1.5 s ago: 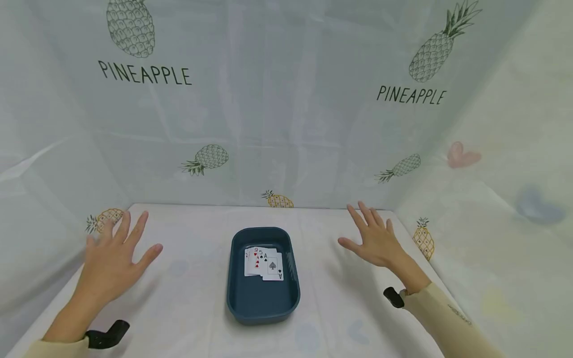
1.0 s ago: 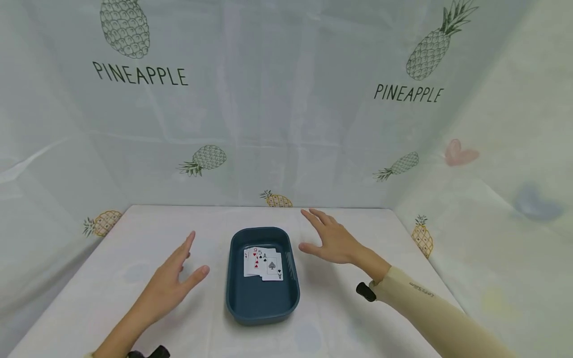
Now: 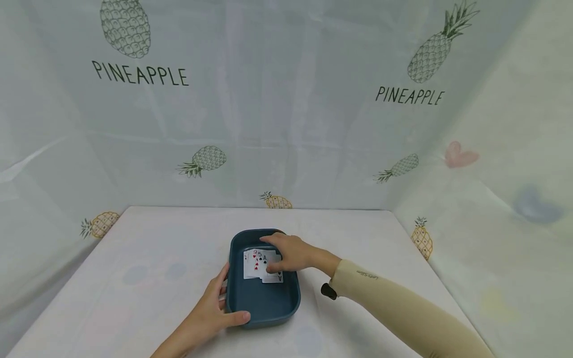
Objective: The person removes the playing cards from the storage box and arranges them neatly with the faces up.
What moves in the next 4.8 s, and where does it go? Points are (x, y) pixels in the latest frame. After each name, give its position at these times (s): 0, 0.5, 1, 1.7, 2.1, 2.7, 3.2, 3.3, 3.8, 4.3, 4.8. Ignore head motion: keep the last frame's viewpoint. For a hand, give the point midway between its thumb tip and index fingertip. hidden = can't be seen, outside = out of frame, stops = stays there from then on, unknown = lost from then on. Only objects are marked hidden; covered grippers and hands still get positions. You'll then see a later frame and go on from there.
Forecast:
ace of spades card: (271, 270) (270, 268) (270, 267) (269, 263) (271, 255) (295, 244) (316, 247) (317, 249) (317, 255) stops
right hand: (263, 257) (264, 268) (266, 271) (265, 268) (268, 259) (292, 248) (315, 251) (316, 252) (317, 260) stops

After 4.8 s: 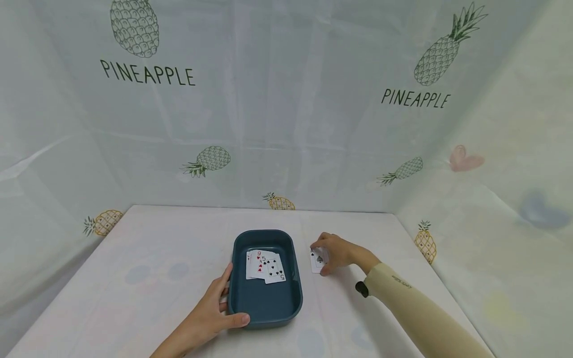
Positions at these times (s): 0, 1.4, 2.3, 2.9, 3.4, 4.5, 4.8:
black seven card: (271, 267) (271, 267) (271, 267) (271, 267) (268, 268) (269, 263) (275, 256)
right hand: (318, 265) (306, 246) (267, 265) (267, 272) (265, 275) (259, 268) (265, 262)

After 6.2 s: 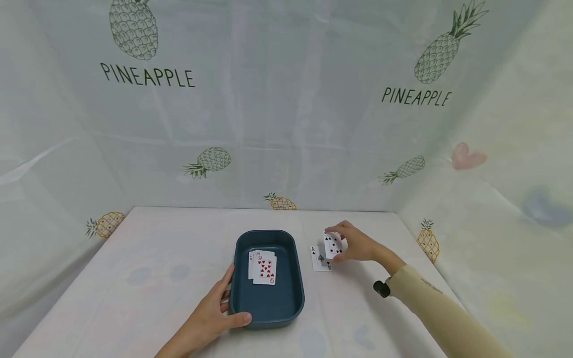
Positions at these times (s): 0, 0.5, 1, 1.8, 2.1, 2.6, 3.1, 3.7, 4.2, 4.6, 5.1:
black seven card: (333, 245) (340, 250) (341, 256) stops
right hand: (331, 249) (339, 253) (341, 261) (339, 264) (339, 264) (339, 264) (337, 264) (337, 264) (323, 243) (291, 243) (266, 254)

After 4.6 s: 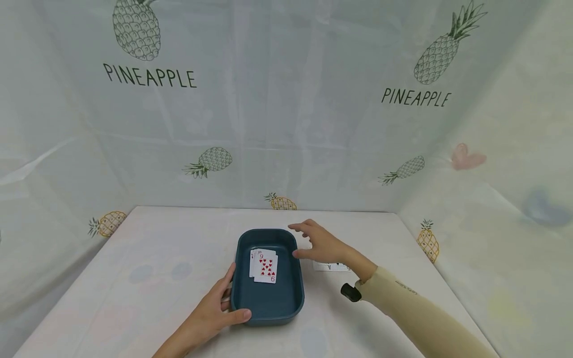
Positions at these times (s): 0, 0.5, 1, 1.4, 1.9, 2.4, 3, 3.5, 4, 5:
nine of hearts card: (267, 267) (267, 267) (265, 266) (265, 266) (265, 266) (266, 266) (266, 264) (273, 255) (323, 251) (357, 257)
right hand: (292, 243) (266, 254) (263, 266) (263, 269) (262, 269) (263, 269) (262, 268) (269, 259) (322, 255) (359, 260)

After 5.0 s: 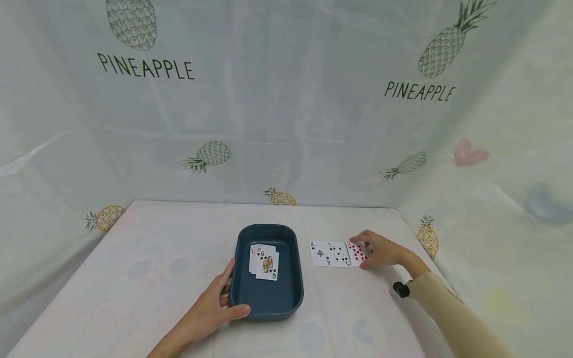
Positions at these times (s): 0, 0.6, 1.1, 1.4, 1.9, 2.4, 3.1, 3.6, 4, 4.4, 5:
right hand: (358, 257) (358, 259) (358, 259) (357, 260) (358, 260) (358, 259) (359, 257) (341, 242) (305, 243) (278, 248) (262, 261)

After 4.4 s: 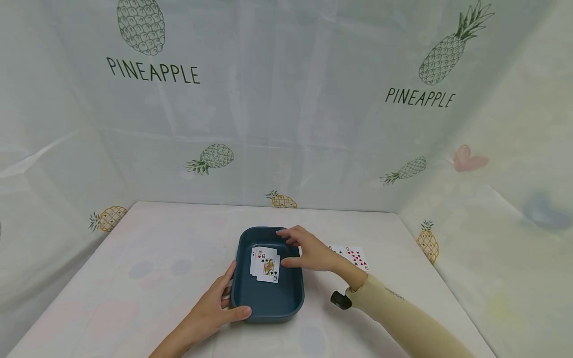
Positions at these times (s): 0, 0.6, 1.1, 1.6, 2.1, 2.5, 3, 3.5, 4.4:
black queen card: (269, 267) (269, 267) (268, 267) (269, 266) (267, 264) (267, 262) (273, 257) (310, 248) (368, 254)
right hand: (279, 250) (264, 263) (264, 268) (265, 269) (262, 267) (262, 265) (268, 261) (307, 251) (368, 258)

